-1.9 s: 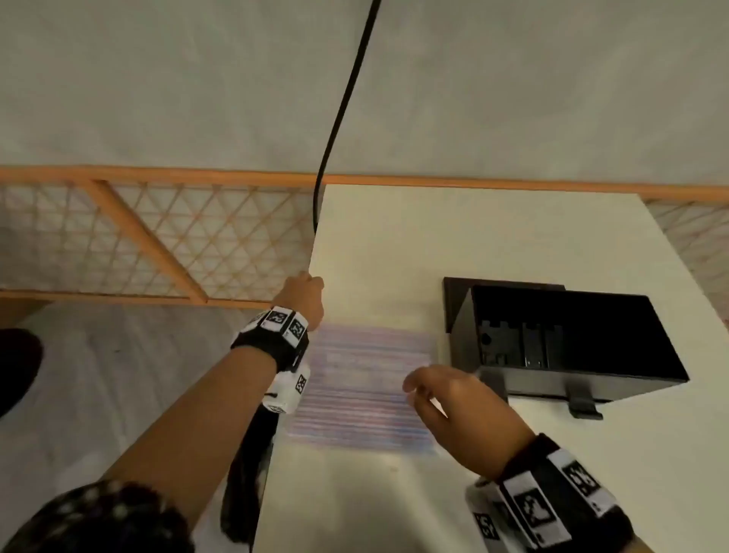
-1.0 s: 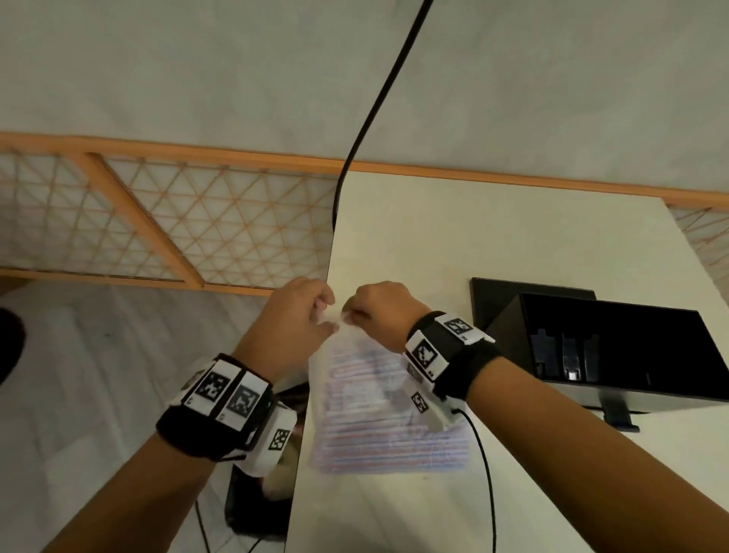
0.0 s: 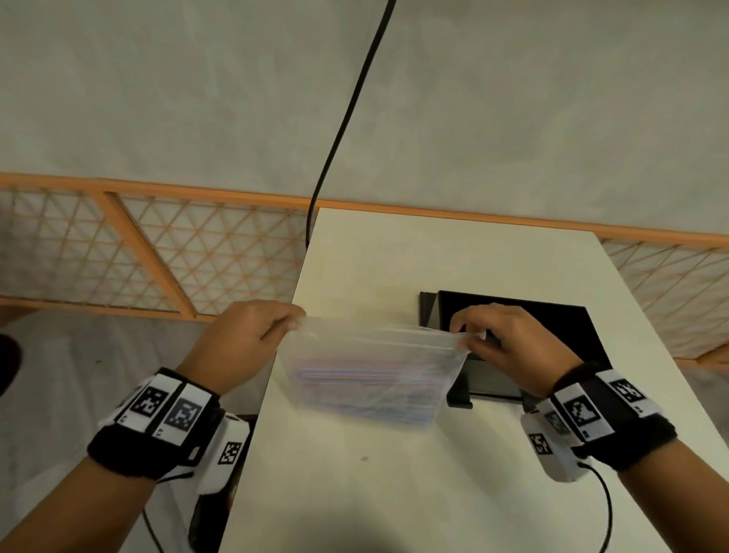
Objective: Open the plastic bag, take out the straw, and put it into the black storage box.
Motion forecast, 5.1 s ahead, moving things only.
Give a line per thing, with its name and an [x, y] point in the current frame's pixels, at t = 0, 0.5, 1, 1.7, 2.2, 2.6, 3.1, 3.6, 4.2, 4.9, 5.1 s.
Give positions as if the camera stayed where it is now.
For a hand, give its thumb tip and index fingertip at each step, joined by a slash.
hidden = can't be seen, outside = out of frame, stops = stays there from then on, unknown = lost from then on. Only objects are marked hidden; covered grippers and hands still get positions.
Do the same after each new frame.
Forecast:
clear plastic bag: [371, 369] [364, 377] [372, 380] [378, 375] [387, 371] [370, 371] [375, 369] [515, 330] [556, 363] [570, 310] [562, 307]
bundle of pink and blue striped straws: [369, 391] [363, 390] [369, 394] [374, 394] [384, 386] [375, 385] [381, 402] [500, 370] [509, 372] [521, 302] [512, 300]
left hand: [293, 318]/[312, 309] [269, 328]/[324, 335] [283, 332]/[334, 337] [324, 349]/[332, 332] [297, 368]/[322, 373] [312, 410]/[320, 322] [329, 417]/[321, 324] [424, 435]/[395, 299] [538, 366]/[494, 351] [477, 285]/[471, 273] [463, 270]/[467, 266]
right hand: [461, 339]/[450, 332] [454, 347]/[447, 349] [438, 339]/[476, 359] [436, 337]/[468, 353] [428, 391]/[439, 313] [449, 369]/[430, 374] [451, 344]/[453, 348] [600, 295]/[600, 294] [611, 312]/[597, 305] [644, 281]/[645, 252] [647, 262]/[632, 258]

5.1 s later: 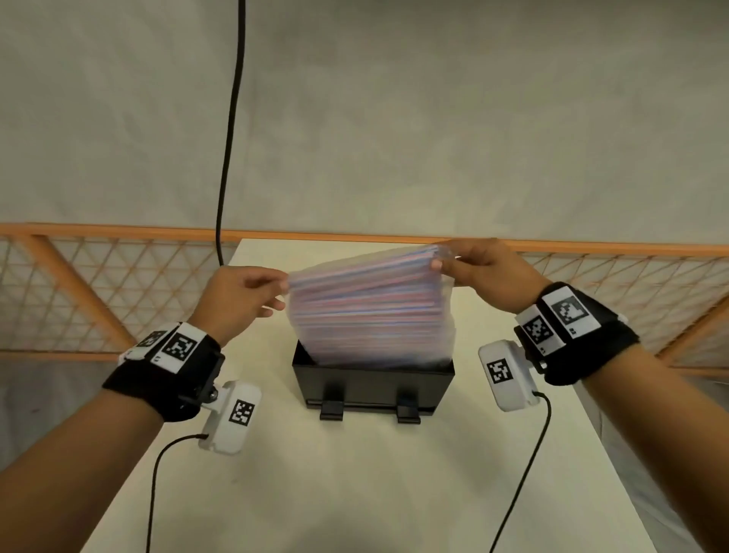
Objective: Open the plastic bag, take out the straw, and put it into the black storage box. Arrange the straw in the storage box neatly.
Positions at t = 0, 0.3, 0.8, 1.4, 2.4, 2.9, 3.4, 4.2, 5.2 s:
clear plastic bag: [371, 310] [366, 299] [376, 283] [334, 282] [370, 338] [366, 351] [407, 225] [378, 303] [244, 425]
bundle of pink and blue striped straws: [370, 311] [369, 328] [378, 335] [365, 348] stops
left hand: [286, 283]/[292, 279] [281, 262]/[283, 258] [281, 244]/[285, 244] [268, 199]/[271, 194] [291, 287]/[279, 291] [302, 323]/[294, 323] [293, 286]/[297, 263] [362, 325]/[378, 281] [253, 411]/[257, 379]
right hand: [430, 264]/[418, 261] [439, 243]/[438, 240] [472, 208]/[463, 202] [457, 274]/[448, 280] [377, 301]/[399, 206] [393, 324]/[381, 302] [466, 197]/[439, 187] [376, 335]/[371, 278] [246, 476]/[233, 413]

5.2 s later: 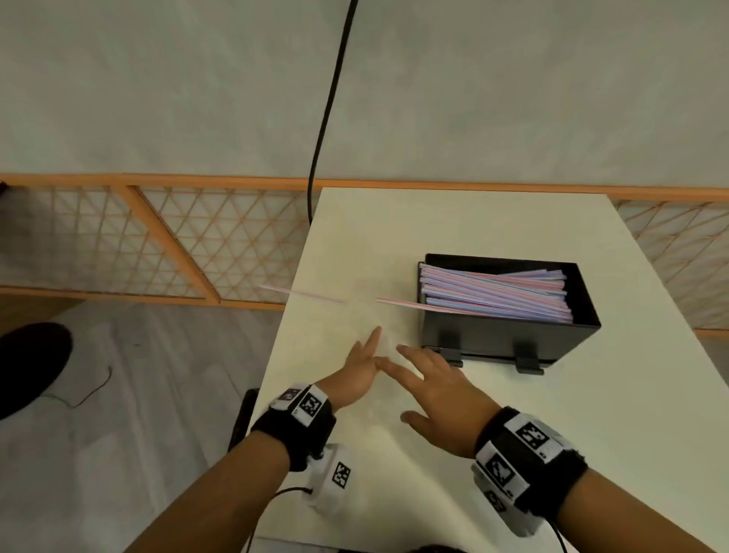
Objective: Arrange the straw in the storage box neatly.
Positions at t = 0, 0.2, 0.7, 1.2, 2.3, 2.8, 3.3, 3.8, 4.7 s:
clear plastic bag: [385, 365] [361, 339] stops
bundle of pink and blue striped straws: [496, 293] [496, 293] [496, 293] [496, 293] [515, 293] [489, 292] [486, 302] [492, 298] [494, 302]
single pink straw: [303, 294] [303, 294] [306, 295] [354, 270] hidden hidden hidden hidden hidden
single pink straw: [424, 307] [424, 307] [424, 307] [424, 307] [476, 275] hidden hidden hidden hidden
left hand: [386, 353]/[381, 324] [358, 324]/[360, 304] [318, 306]/[327, 299] [342, 275]/[344, 274] [523, 275]/[534, 265] [519, 335]/[490, 265] [501, 334]/[481, 272] [502, 329]/[484, 269] [514, 336]/[480, 264]
right hand: [401, 410]/[381, 354] [400, 399]/[386, 347] [398, 374]/[388, 344] [391, 369]/[402, 330] [601, 250]/[582, 246] [521, 281]/[513, 273] [503, 294]/[513, 286] [518, 305]/[513, 273] [533, 302]/[513, 271]

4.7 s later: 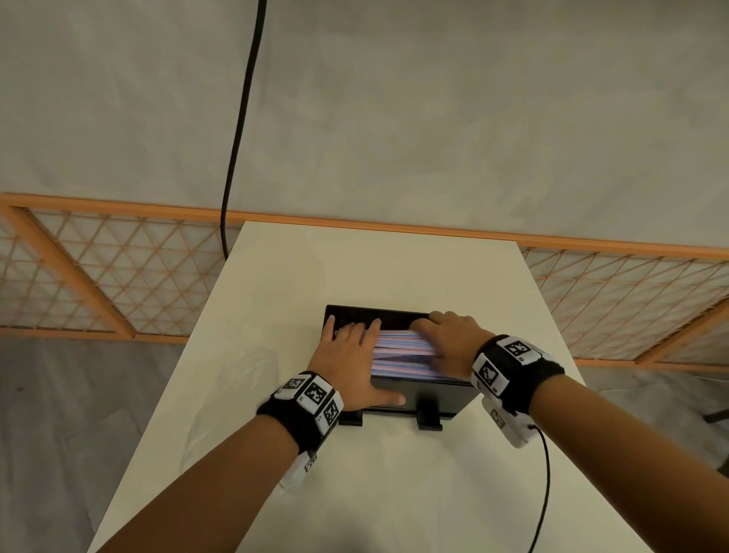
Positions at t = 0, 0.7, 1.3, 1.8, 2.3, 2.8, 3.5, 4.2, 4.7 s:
bundle of pink and blue striped straws: [396, 353] [395, 355] [395, 356] [397, 351] [405, 347] [408, 340] [406, 345] [400, 349] [386, 349]
left hand: [404, 396]/[378, 317] [402, 402]/[375, 338] [410, 392]/[375, 343] [408, 392]/[382, 318] [405, 397]/[389, 323] [404, 386]/[394, 324] [397, 402]/[392, 332] [384, 389]/[386, 309] [378, 391]/[356, 303]
right hand: [427, 357]/[411, 324] [391, 357]/[414, 343] [390, 355]/[420, 348] [391, 352]/[412, 330] [395, 408]/[411, 381] [378, 413]/[403, 390] [386, 410]/[393, 372] [431, 361]/[439, 324] [407, 348]/[415, 326]

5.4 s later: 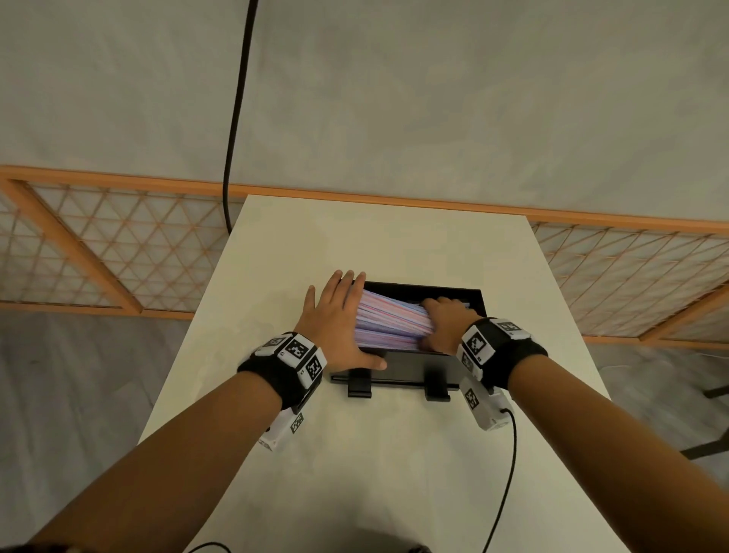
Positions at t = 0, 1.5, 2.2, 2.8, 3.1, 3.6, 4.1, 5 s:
left hand: [387, 363]/[361, 272] [388, 361]/[358, 274] [388, 362]/[355, 276] [388, 361]/[360, 278] [389, 361]/[359, 279] [388, 360]/[359, 279] [388, 360]/[357, 279] [399, 374]/[386, 296]
right hand: [418, 345]/[423, 311] [408, 323]/[423, 309] [428, 303]/[458, 308] [440, 313]/[459, 310] [456, 309]/[457, 305] [379, 327]/[400, 327] [413, 345]/[400, 316] [391, 329]/[402, 298]

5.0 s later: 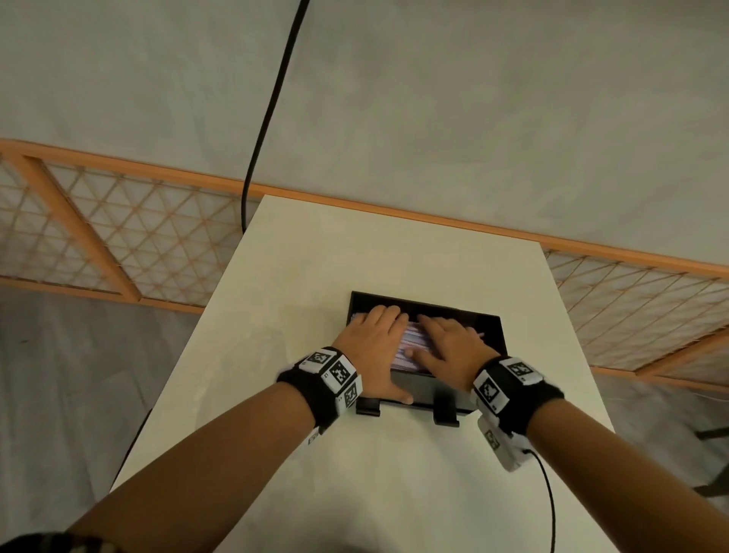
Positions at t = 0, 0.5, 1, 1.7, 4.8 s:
bundle of pink and blue striped straws: [412, 345] [416, 348] [411, 351] [416, 351] [427, 359]
left hand: [414, 396]/[405, 314] [421, 396]/[400, 322] [429, 397]/[399, 331] [434, 393]/[402, 345] [430, 390]/[404, 327]
right hand: [409, 349]/[419, 317] [406, 344]/[427, 337] [408, 327]/[428, 342] [405, 329]/[430, 349] [460, 291]/[464, 312]

